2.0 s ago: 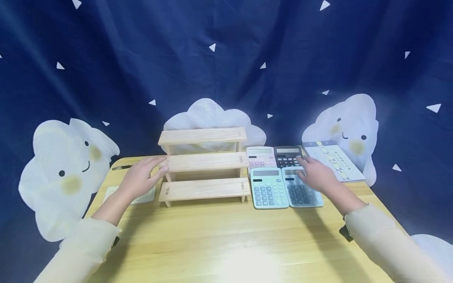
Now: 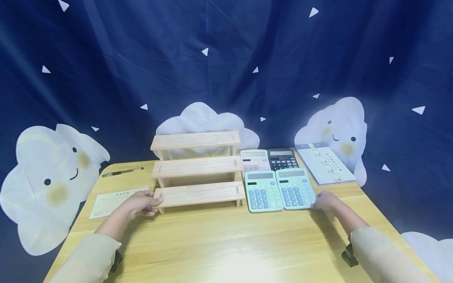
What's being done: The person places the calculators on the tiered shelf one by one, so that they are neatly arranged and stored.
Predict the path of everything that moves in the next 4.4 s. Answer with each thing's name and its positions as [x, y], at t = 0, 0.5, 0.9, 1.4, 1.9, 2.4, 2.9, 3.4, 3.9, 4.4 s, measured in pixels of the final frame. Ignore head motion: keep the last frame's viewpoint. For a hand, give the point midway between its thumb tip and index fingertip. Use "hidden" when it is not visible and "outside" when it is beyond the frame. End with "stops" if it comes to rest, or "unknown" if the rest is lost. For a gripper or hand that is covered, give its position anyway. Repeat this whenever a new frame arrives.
light blue calculator: [296, 189] [296, 188] [298, 185] [301, 176] [275, 153] [253, 136] [229, 133] [224, 132] [221, 132] [220, 131]
right hand: [315, 207] [316, 204] [316, 201] [323, 189] [297, 166] [271, 150] [246, 143] [237, 147] stops

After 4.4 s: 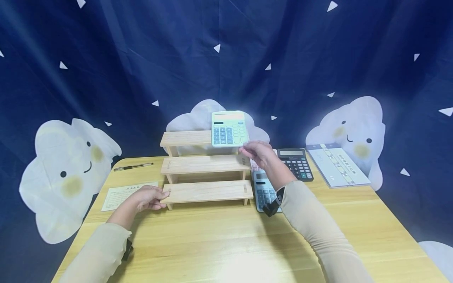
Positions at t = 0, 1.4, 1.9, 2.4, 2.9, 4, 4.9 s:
light blue calculator: [268, 192] [268, 192] [268, 192] [268, 192] [273, 193] [271, 189] [286, 163]
right hand: [244, 145] [294, 181] [292, 202] [289, 213] [290, 211] [287, 204] [304, 180]

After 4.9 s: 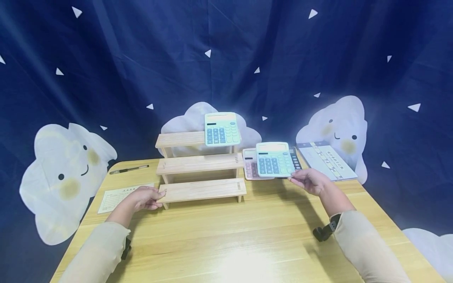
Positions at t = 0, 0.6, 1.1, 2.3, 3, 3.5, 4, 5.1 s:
light blue calculator: [275, 160] [267, 142] [251, 133] [190, 130] [182, 132] stops
right hand: [293, 176] [284, 159] [269, 148] [205, 142] [193, 145] stops

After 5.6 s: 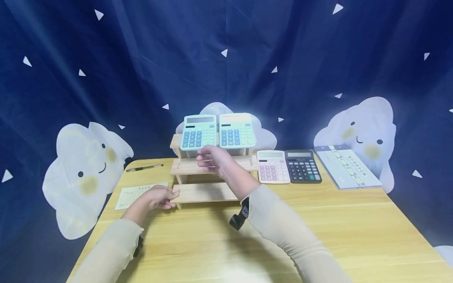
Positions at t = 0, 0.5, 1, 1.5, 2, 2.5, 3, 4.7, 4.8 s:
right hand: [197, 152] [227, 144] [259, 147] [284, 159] [301, 169] [313, 177] [317, 184] [315, 174] [315, 173]

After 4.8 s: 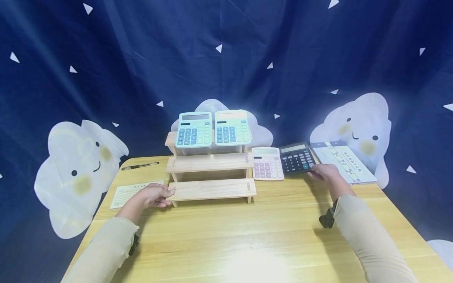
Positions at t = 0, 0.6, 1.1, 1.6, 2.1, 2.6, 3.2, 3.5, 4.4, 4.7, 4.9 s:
black calculator: [297, 158] [298, 154] [296, 152] [283, 158] [273, 159] [269, 160] [261, 164] [246, 164] [227, 159] stops
right hand: [311, 170] [312, 166] [311, 165] [302, 170] [293, 171] [289, 172] [279, 176] [264, 176] [239, 172] stops

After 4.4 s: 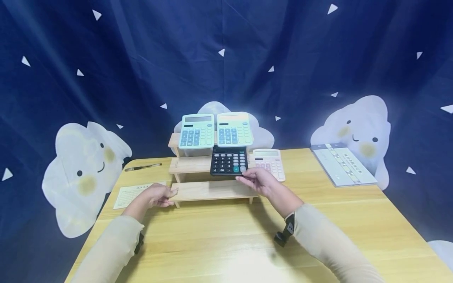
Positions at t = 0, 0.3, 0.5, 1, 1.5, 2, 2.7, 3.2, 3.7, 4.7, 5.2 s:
right hand: [241, 173] [240, 174] [240, 174] [239, 173] [242, 173] [262, 169] [286, 169] [286, 178] [282, 179] [279, 181] [279, 179]

